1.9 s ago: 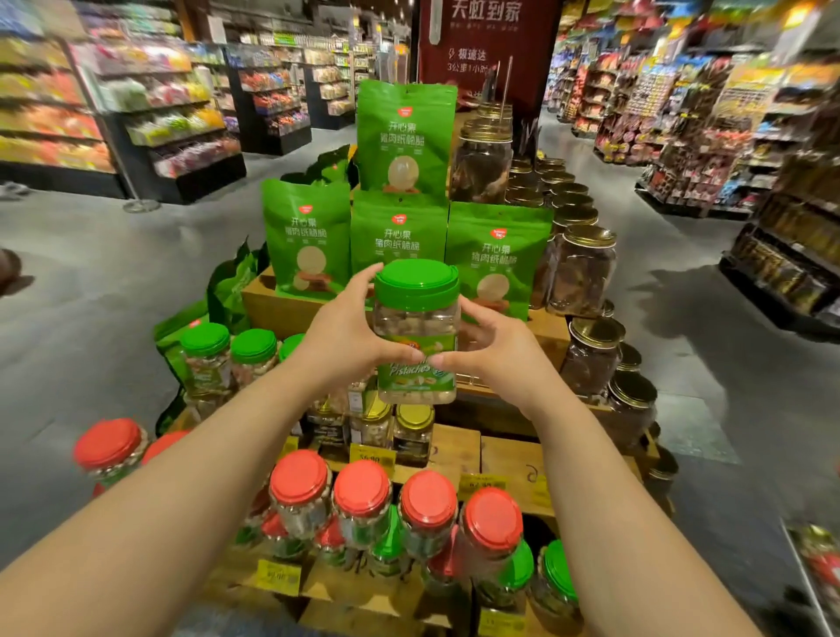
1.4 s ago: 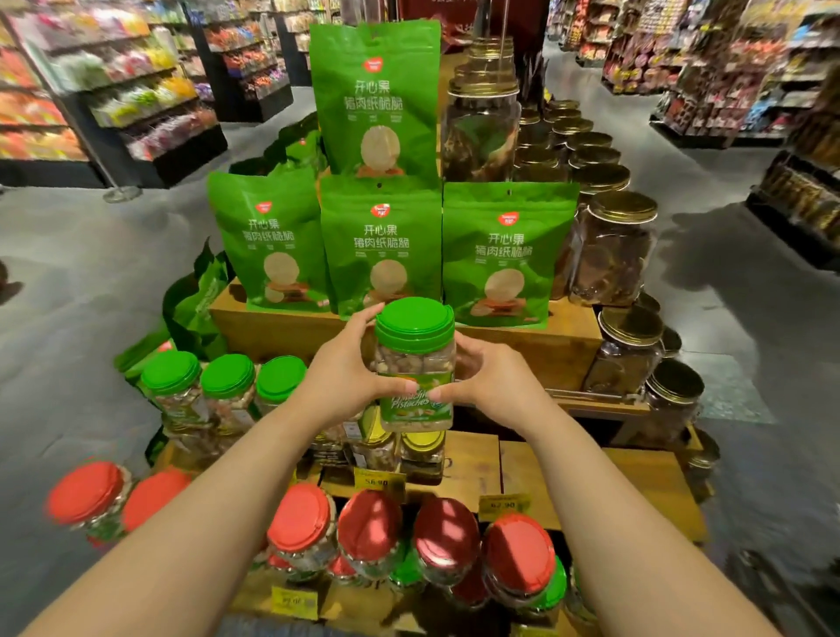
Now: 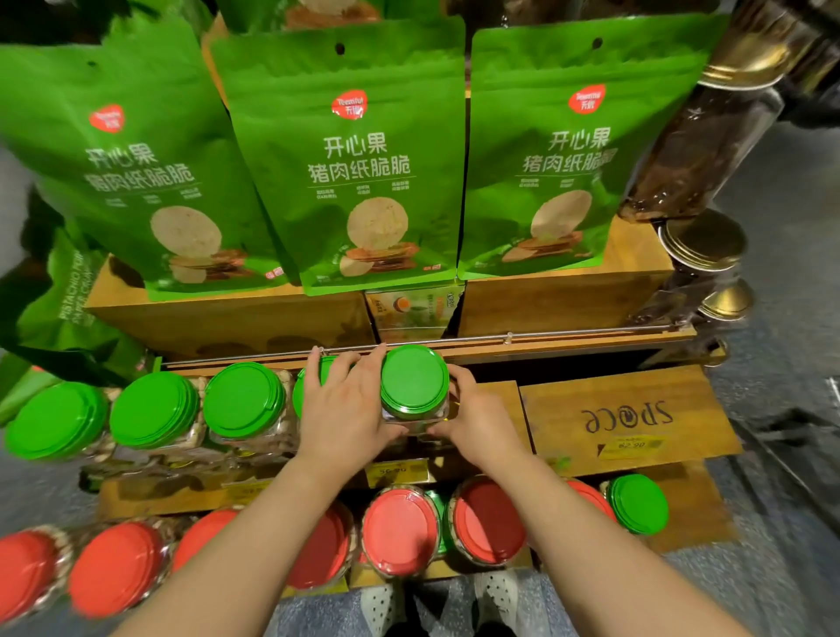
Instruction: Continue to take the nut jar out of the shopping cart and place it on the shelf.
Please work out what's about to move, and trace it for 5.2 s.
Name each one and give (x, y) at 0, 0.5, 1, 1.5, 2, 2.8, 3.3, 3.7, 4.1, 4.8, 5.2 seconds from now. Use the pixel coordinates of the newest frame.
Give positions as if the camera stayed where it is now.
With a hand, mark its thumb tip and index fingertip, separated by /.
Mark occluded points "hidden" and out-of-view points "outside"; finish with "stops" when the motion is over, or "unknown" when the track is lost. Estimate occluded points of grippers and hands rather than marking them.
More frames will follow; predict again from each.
left hand: (408, 437)/(376, 350) (405, 430)/(377, 337) (412, 435)/(383, 326) (511, 473)/(503, 324) outside unknown
right hand: (428, 430)/(445, 362) (430, 427)/(445, 361) (433, 432)/(459, 353) (521, 478)/(566, 356) outside unknown

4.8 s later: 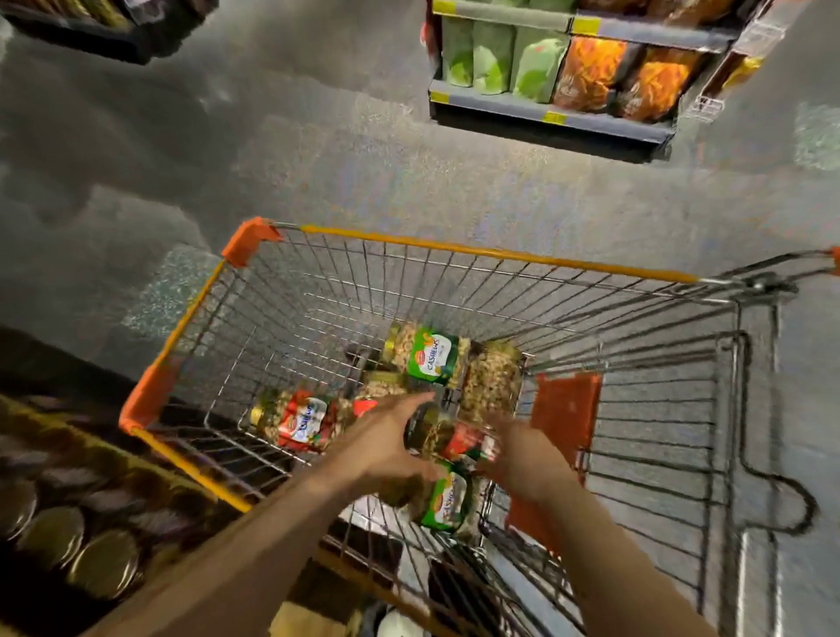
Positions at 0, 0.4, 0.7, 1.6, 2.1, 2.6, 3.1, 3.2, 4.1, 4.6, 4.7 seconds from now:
gold-lidded cashew jar with red label: (453, 437) (454, 435) (451, 437) (452, 438) (464, 406) (467, 473) hidden hidden hidden hidden hidden
left hand: (450, 473)/(431, 386) (443, 454)/(434, 394) (440, 448)/(436, 395) (438, 448)/(438, 400) (457, 425)/(453, 359) (452, 541)/(413, 378) unknown
right hand: (474, 464)/(478, 423) (468, 462)/(468, 419) (469, 453)/(465, 413) (455, 457)/(463, 413) (471, 436)/(479, 392) (462, 567)/(502, 458) unknown

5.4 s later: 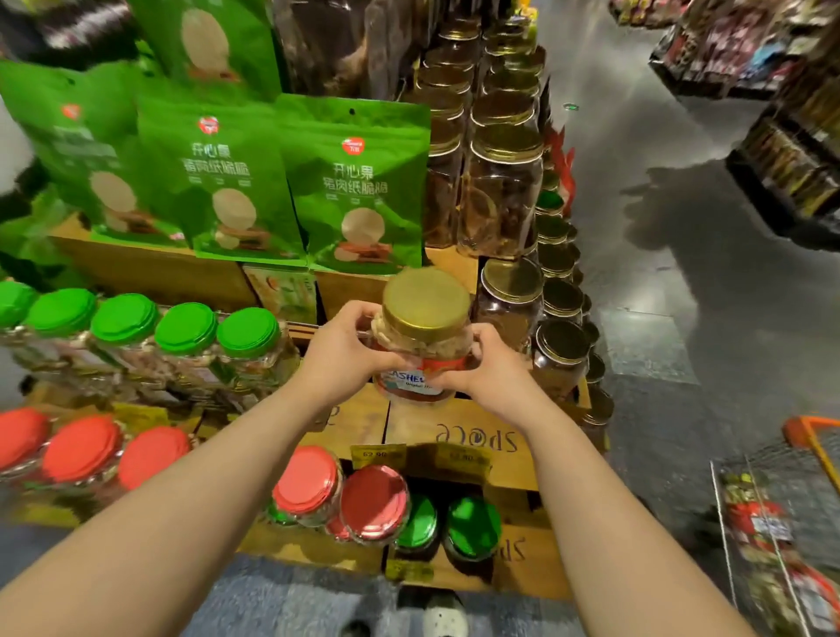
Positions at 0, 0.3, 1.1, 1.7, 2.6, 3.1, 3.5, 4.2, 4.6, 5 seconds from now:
gold-lidded cashew jar with red label: (421, 335) (399, 338) (378, 387) (375, 399) (372, 398) (372, 398) (372, 398) hidden hidden hidden
left hand: (416, 364)/(388, 319) (392, 367)/(369, 327) (376, 409)/(357, 378) (372, 429)/(354, 393) (362, 407)/(356, 351) (440, 467)/(447, 389) outside/(704, 574) outside outside outside
right hand: (428, 380)/(456, 334) (404, 361)/(423, 330) (390, 376)/(390, 383) (387, 400)/(391, 386) (395, 387)/(419, 376) (471, 442)/(496, 404) outside outside outside outside

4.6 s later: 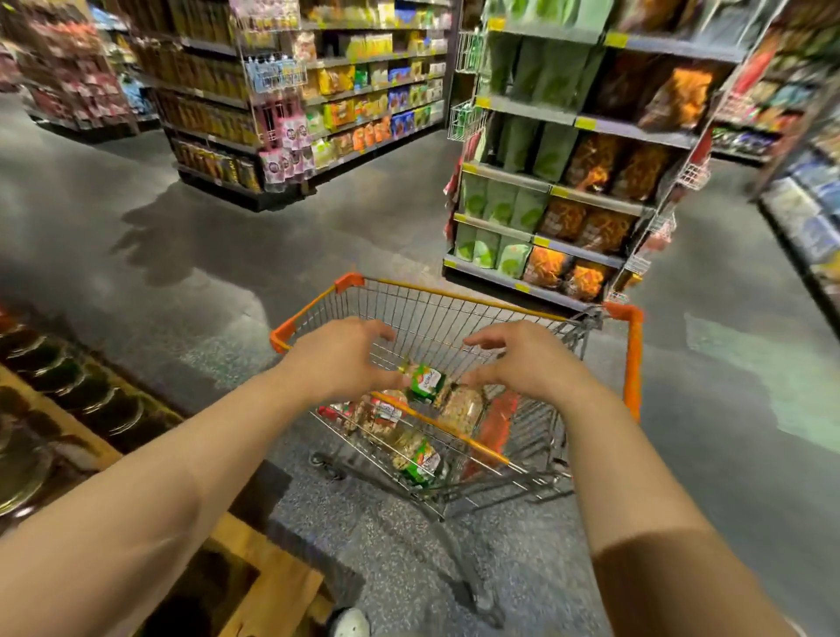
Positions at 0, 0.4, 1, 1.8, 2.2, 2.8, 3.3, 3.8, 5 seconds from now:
gold-lidded cashew jar with green label: (416, 458) (416, 458) (416, 458) (418, 458) (414, 476) (422, 466) (427, 412) (417, 357) (322, 270)
left hand: (414, 382)/(394, 334) (397, 337)/(389, 305) (416, 353)/(407, 339) (415, 423)/(405, 416) (418, 441)/(404, 429) (422, 435)/(420, 415) (425, 390)/(429, 360) (410, 348)/(427, 306) (342, 232)/(241, 145)
right hand: (459, 383)/(461, 341) (438, 337)/(446, 310) (444, 354)/(450, 346) (432, 427)/(437, 425) (427, 451)/(427, 445) (428, 450)/(427, 441) (433, 411)/(431, 391) (413, 362)/(426, 353) (339, 263)/(336, 253)

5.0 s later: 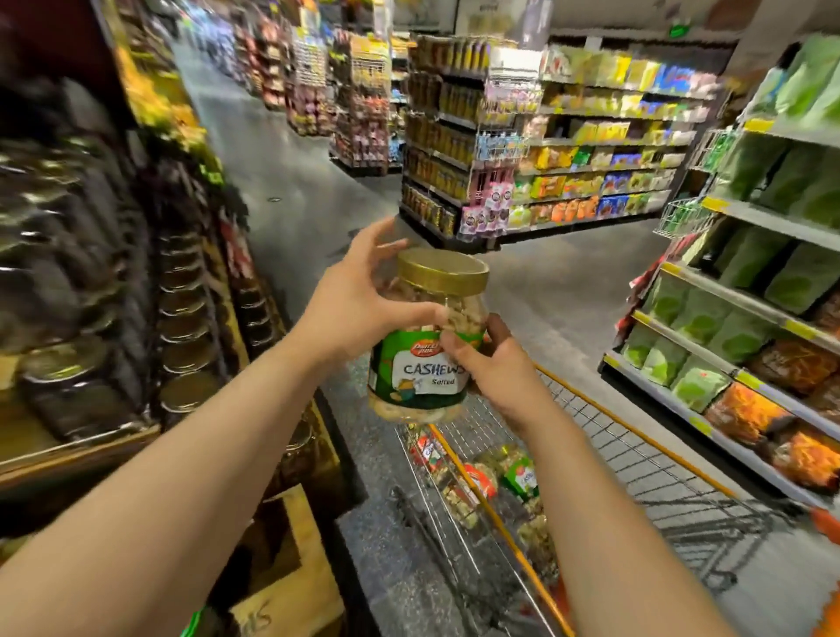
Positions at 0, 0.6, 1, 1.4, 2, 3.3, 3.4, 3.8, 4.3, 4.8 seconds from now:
gold-lidded cashew jar with green label: (425, 338) (132, 399) outside outside outside (45, 505) (43, 507) (42, 511) (33, 510) outside
left hand: (448, 313)/(401, 218) (129, 378)/(86, 311) outside outside outside (44, 540)/(25, 499) (39, 545)/(21, 504) (36, 554)/(22, 494) (31, 556)/(22, 495) outside/(12, 420)
right hand: (439, 338)/(450, 325) (181, 389)/(199, 344) outside outside outside (52, 499)/(83, 502) (50, 504)/(82, 505) (48, 512)/(80, 511) (19, 502)/(80, 506) (45, 449)/(103, 440)

